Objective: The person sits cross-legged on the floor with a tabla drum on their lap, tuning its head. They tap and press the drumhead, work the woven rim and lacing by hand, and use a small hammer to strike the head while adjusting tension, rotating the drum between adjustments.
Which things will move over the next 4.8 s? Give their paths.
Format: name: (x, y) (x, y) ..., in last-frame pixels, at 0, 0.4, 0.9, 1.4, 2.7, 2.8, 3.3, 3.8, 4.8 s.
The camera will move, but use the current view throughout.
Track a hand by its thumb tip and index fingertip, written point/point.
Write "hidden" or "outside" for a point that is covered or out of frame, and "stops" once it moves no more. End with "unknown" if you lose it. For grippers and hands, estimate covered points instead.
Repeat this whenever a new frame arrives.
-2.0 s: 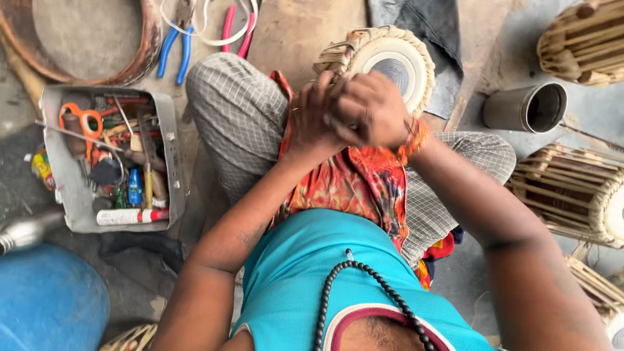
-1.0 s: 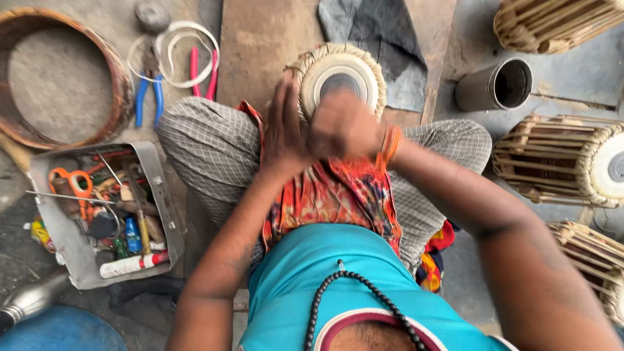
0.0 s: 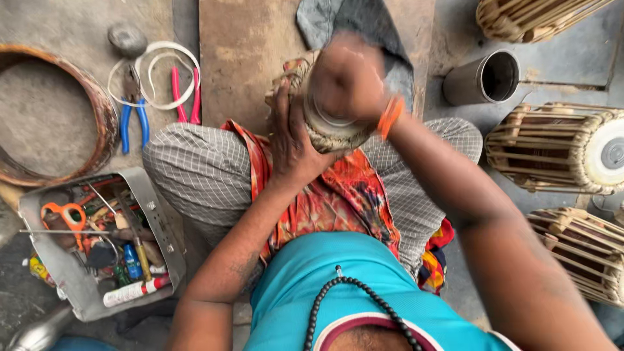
small tabla drum: (322, 105) (323, 103) (332, 95) (324, 105) (320, 111) (319, 110) (317, 110) (315, 107) (318, 102)
smooth black stone: hidden hidden hidden hidden (312, 206) (304, 204) (275, 174) (273, 161) (280, 164)
left hand: (355, 142)/(300, 95) (346, 143)/(292, 94) (346, 137)/(291, 95) (349, 153)/(291, 92) (324, 195)/(323, 191) (315, 190)/(312, 186) (289, 155)/(270, 137) (286, 145)/(267, 124) (297, 148)/(279, 135)
right hand: (316, 84)/(326, 72) (312, 100)/(326, 88) (318, 123)/(330, 110) (310, 93)/(319, 86) (358, 166)/(387, 106) (337, 166)/(336, 131) (391, 148)/(384, 87) (326, 153)/(318, 124) (328, 150)/(317, 123)

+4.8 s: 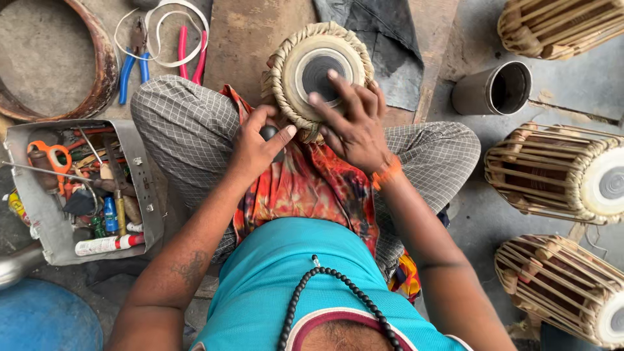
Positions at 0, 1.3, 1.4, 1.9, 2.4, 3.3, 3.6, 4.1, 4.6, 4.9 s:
small tabla drum: (320, 83) (315, 84) (319, 84) (310, 67) (309, 66) (315, 75) (316, 71) (317, 70) (305, 63) (310, 62)
left hand: (293, 128)/(277, 113) (311, 15)/(308, 5) (316, 46)/(319, 32) (361, 59)/(371, 46) (360, 47)/(367, 37) (358, 38)/(360, 30) (360, 31)/(362, 24) (371, 27)/(371, 21) (370, 51)/(375, 40) (378, 60)/(381, 55)
right hand: (323, 134)/(315, 104) (318, 140)/(317, 102) (319, 131)/(352, 81) (309, 124)/(368, 58) (311, 119)/(369, 57) (312, 120)/(376, 50) (312, 119)/(378, 46) (309, 116)/(375, 47) (311, 121)/(343, 60) (311, 117)/(363, 50)

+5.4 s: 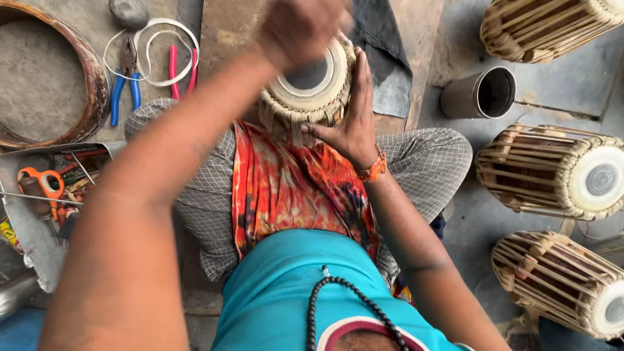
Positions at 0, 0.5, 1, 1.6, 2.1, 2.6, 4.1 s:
small tabla drum: (306, 82) (301, 70) (305, 80) (307, 82) (304, 71) (309, 81) (305, 79)
left hand: (346, 40)/(351, 33) (339, 58)/(348, 53) (326, 17)/(334, 9) (350, 21)/(351, 12) (372, 66)/(370, 57) (370, 40)/(356, 26) (357, 21)/(372, 10)
right hand: (302, 126)/(364, 55) (301, 131)/(353, 57) (303, 129)/(363, 58) (304, 129)/(364, 56) (303, 130)/(340, 63) (302, 127)/(364, 51) (302, 128)/(362, 52)

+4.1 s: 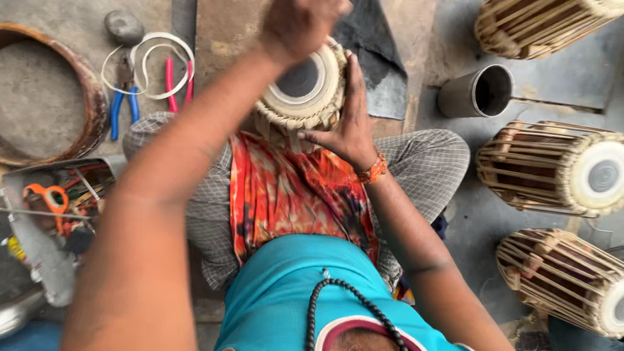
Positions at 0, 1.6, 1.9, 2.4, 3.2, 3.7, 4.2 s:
small tabla drum: (298, 86) (297, 89) (298, 89) (302, 103) (311, 97) (306, 106) (306, 108)
left hand: (348, 27)/(362, 16) (321, 33)/(329, 27) (316, 38)/(323, 33) (358, 77)/(364, 74) (336, 41)/(340, 38) (351, 69)/(352, 65) (294, 30)/(285, 24)
right hand: (298, 134)/(354, 57) (298, 134)/(356, 52) (299, 133)/(355, 52) (324, 143)/(347, 73) (321, 136)/(361, 76) (321, 138)/(352, 90) (319, 152)/(365, 86)

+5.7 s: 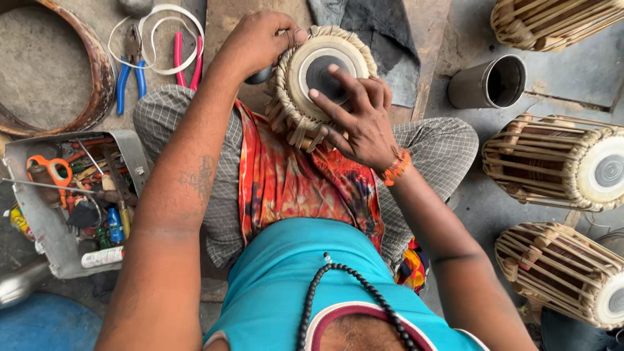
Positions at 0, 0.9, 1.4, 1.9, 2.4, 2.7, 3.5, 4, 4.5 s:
smooth black stone: (258, 75) (253, 79) (252, 78) (252, 80) (235, 64) (233, 59) (238, 62) (240, 63) (242, 64)
left hand: (306, 36)/(294, 34) (297, 40)/(288, 38) (296, 41)/(286, 40) (297, 40)/(287, 38) (259, 19)/(264, 29) (245, 11)/(249, 24) (253, 15)/(253, 27) (256, 19)/(254, 28) (259, 20)/(256, 28)
right hand: (323, 133)/(322, 95) (323, 125)/(328, 81) (322, 135)/(318, 94) (355, 119)/(351, 71) (325, 135)/(328, 84) (359, 123)/(364, 60) (343, 126)/(342, 77) (335, 122)/(330, 76) (317, 146)/(314, 96)

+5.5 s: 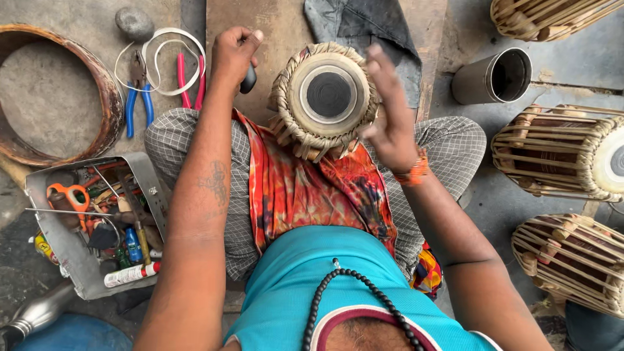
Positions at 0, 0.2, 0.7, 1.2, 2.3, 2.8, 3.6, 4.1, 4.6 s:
small tabla drum: (324, 99) (324, 99) (324, 99) (322, 98) (329, 95) (342, 96) (347, 92) (356, 87) (355, 92)
left hand: (262, 33)/(258, 41) (263, 35)/(259, 42) (261, 34)/(258, 42) (248, 23)/(253, 30) (340, 149)/(293, 71) (345, 143)/(308, 61) (356, 133)/(325, 41) (365, 121)/(340, 39) (364, 132)/(339, 43)
right hand: (344, 133)/(345, 77) (345, 132)/(345, 81) (335, 162)/(350, 90) (339, 142)/(337, 99) (347, 83)/(344, 64) (334, 91)/(340, 78) (342, 45)/(352, 35) (341, 50)/(353, 42) (348, 36)/(352, 28)

